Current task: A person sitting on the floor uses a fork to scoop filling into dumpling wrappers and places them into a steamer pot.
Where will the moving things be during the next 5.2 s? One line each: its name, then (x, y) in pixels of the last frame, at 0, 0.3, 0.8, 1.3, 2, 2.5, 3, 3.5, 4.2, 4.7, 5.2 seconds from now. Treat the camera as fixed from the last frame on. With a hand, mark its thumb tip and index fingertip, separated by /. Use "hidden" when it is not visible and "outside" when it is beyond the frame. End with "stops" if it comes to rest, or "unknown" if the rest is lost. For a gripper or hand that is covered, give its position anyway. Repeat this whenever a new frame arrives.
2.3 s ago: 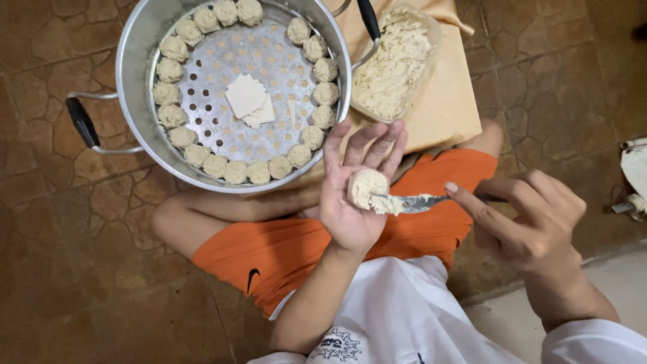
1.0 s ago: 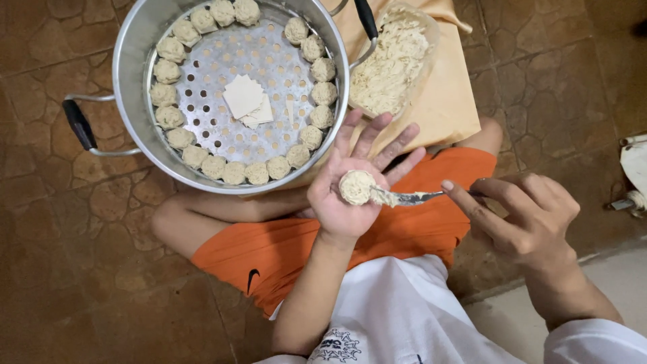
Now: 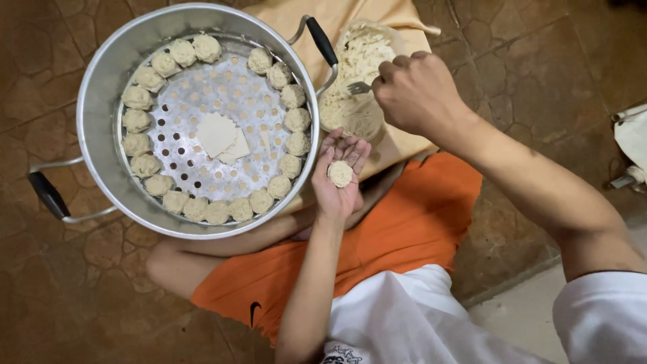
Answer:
metal fork: (370, 87) (365, 86) (365, 90) (365, 94) (423, 124) (404, 184) (406, 189) (409, 193) (416, 200) (417, 205) (420, 216)
round filled dumpling: (340, 174) (339, 172) (340, 173) (340, 174) (349, 180) (350, 203) (344, 208) (350, 210) (349, 216) (345, 216) (354, 218)
left hand: (333, 149)/(341, 133) (331, 147)/(342, 131) (333, 146)/(345, 131) (332, 147)/(345, 129) (338, 154)/(346, 130) (342, 171)/(349, 144) (334, 180)/(338, 149) (338, 181)/(353, 156) (342, 192)/(348, 166) (303, 192)/(350, 168) (339, 191)/(359, 170)
right hand: (395, 87)/(399, 94) (375, 77)/(396, 79) (374, 80)/(393, 84) (372, 87)/(402, 95) (455, 123)/(447, 132) (456, 172)/(412, 176) (440, 188)/(406, 183) (455, 183)/(415, 183) (462, 192)/(426, 195) (471, 193)/(426, 196) (475, 208)/(427, 205)

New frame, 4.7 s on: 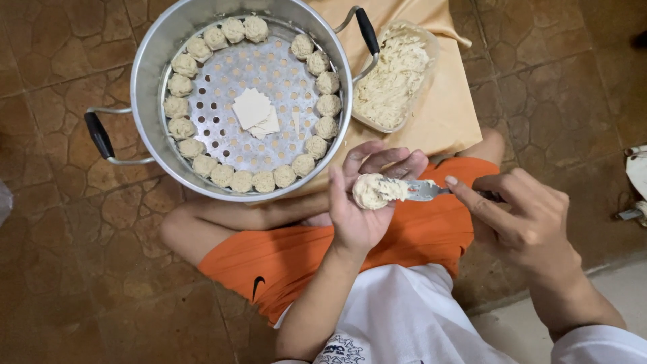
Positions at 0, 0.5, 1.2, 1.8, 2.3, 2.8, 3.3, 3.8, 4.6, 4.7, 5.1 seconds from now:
metal fork: (439, 191) (441, 200) (441, 204) (445, 206) (441, 208) (439, 202) (445, 198) (445, 198) (449, 198) (430, 205) (444, 202)
round filled dumpling: (370, 191) (378, 195) (375, 200) (375, 199) (381, 202) (380, 200) (381, 197) (375, 198) stops
left hand: (333, 165)/(381, 146) (367, 168)/(389, 150) (337, 182)/(392, 159) (352, 183)/(383, 161) (363, 169)/(363, 126) (363, 167)/(371, 131) (366, 164)/(376, 136) (333, 172)/(364, 134) (368, 164)/(366, 138) (367, 166)/(368, 138) (372, 173)/(369, 141)
right hand: (492, 185)/(449, 182) (496, 196)/(450, 189) (495, 198)/(450, 193) (501, 203)/(456, 196) (495, 200)/(448, 200) (489, 194)/(446, 192) (502, 192)/(454, 187) (495, 190)/(455, 185) (509, 191)/(457, 188) (468, 204)/(437, 193) (500, 192)/(454, 189)

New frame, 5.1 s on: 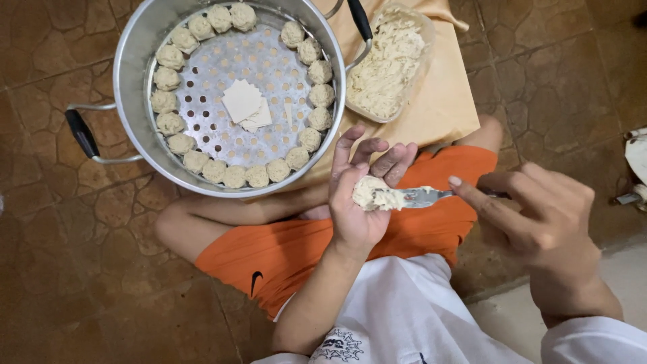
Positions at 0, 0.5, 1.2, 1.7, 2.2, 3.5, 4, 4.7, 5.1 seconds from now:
metal fork: (441, 194) (446, 184) (451, 181) (431, 186) (434, 184) (427, 180) (432, 180) (433, 185) (442, 188)
round filled dumpling: (369, 192) (364, 192) (366, 179) (364, 181) (366, 180) (371, 180) (355, 180) (376, 185) (376, 188)
left hand: (367, 167)/(362, 133) (360, 165)/(356, 138) (360, 149)/(361, 127) (360, 151)/(365, 126) (325, 145)/(380, 121) (364, 145)/(376, 125) (344, 146)/(356, 127) (370, 153)/(380, 133) (369, 154)/(382, 137)
right hand: (498, 183)/(451, 181) (492, 177)/(452, 173) (502, 174)/(458, 170) (476, 178)/(439, 173) (493, 188)/(449, 173) (484, 168)/(435, 167) (474, 168)/(441, 170) (487, 174)/(439, 174) (491, 183)/(454, 180)

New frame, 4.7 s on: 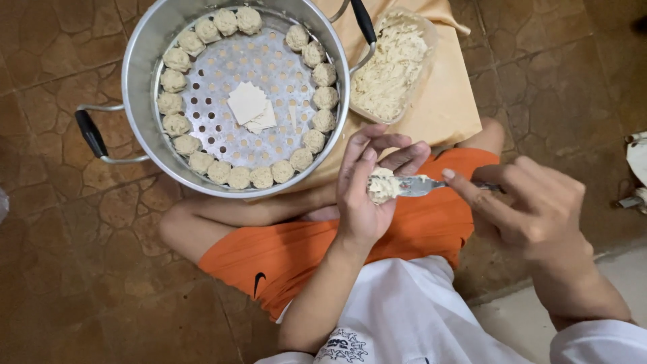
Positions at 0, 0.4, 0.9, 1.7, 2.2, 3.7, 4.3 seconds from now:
metal fork: (437, 185) (445, 188) (441, 181) (442, 183) (441, 185) (448, 180) (428, 81)
round filled dumpling: (380, 185) (380, 188) (375, 187) (368, 182) (364, 184) (367, 174) (363, 173)
left hand: (374, 153)/(384, 133) (373, 154)/(386, 138) (355, 151)/(386, 140) (341, 141)/(367, 114) (329, 145)/(371, 108) (352, 139)/(364, 120) (354, 146)/(370, 129)
right hand: (490, 174)/(442, 174) (495, 183)/(457, 180) (496, 174)/(450, 171) (500, 173)/(455, 170) (499, 174)/(452, 174) (499, 173)/(455, 170) (435, 74)/(455, 86)

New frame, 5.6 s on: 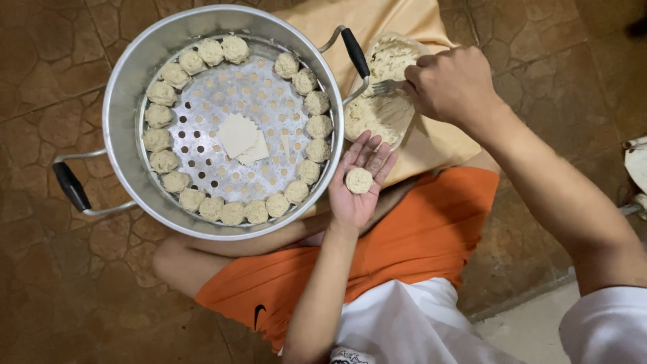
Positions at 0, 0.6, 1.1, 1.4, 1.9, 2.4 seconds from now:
metal fork: (398, 86) (457, 111) (424, 196) (430, 201) (430, 204) (437, 204)
round filled dumpling: (359, 180) (370, 190) (374, 205) (378, 213) (377, 220) (369, 222)
left hand: (351, 154)/(368, 135) (357, 163)/(373, 137) (360, 174)/(380, 147) (372, 184)/(380, 154) (373, 195)/(378, 164) (349, 195)/(364, 167)
right hand: (402, 84)/(427, 84) (464, 107)/(484, 121) (468, 192)/(435, 191) (472, 191)/(436, 190) (476, 193)/(438, 194) (480, 193)/(446, 196)

